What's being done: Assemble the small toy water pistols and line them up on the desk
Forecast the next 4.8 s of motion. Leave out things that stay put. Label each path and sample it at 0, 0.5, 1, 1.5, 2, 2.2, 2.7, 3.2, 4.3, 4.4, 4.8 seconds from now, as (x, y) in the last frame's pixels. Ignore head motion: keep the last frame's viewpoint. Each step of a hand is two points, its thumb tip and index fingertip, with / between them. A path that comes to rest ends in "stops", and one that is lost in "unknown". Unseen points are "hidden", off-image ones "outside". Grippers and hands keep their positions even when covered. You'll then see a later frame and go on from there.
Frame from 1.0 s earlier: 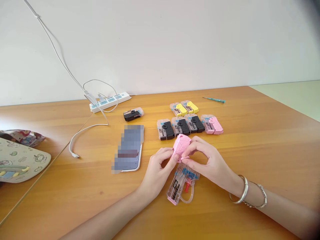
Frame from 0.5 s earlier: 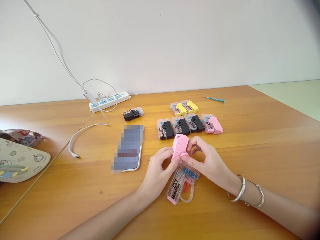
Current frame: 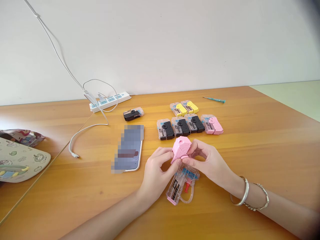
pink plastic pistol shell: (181, 149) (186, 152) (219, 113) (199, 139) (186, 159) (187, 161) (186, 161) (187, 154) (240, 109) (238, 114) (232, 116)
clear water pistol body: (180, 183) (180, 183) (181, 184) (172, 154) (169, 156) (168, 157) (170, 163) (178, 158) (227, 108) (226, 114) (224, 115)
left hand: (179, 158)/(182, 164) (183, 164)/(185, 166) (184, 175)/(187, 166) (173, 146)/(168, 141) (169, 147)/(167, 144) (170, 148)/(168, 144) (170, 152)/(170, 148) (171, 151)/(173, 144) (181, 167)/(189, 175) (182, 170)/(189, 178) (183, 175)/(191, 181)
right hand: (181, 159)/(191, 159) (184, 157)/(185, 151) (210, 118)/(215, 115) (191, 145)/(190, 138) (185, 162)/(182, 156) (184, 160)/(182, 157) (183, 162)/(180, 157) (185, 152)/(181, 150) (224, 115)/(228, 107) (224, 116)/(227, 112) (217, 119)/(216, 113)

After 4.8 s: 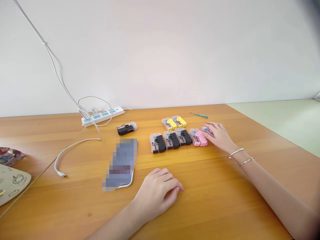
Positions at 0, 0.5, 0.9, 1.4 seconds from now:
pink and clear folded water pistol: (198, 138) (200, 142) (196, 149) (173, 180)
left hand: (174, 186)/(182, 193) (175, 188)/(181, 191) (169, 178)/(175, 178) (172, 171)/(167, 155)
right hand: (203, 133)/(202, 127) (197, 150)/(197, 137) (194, 160)/(193, 142) (171, 207)/(166, 169)

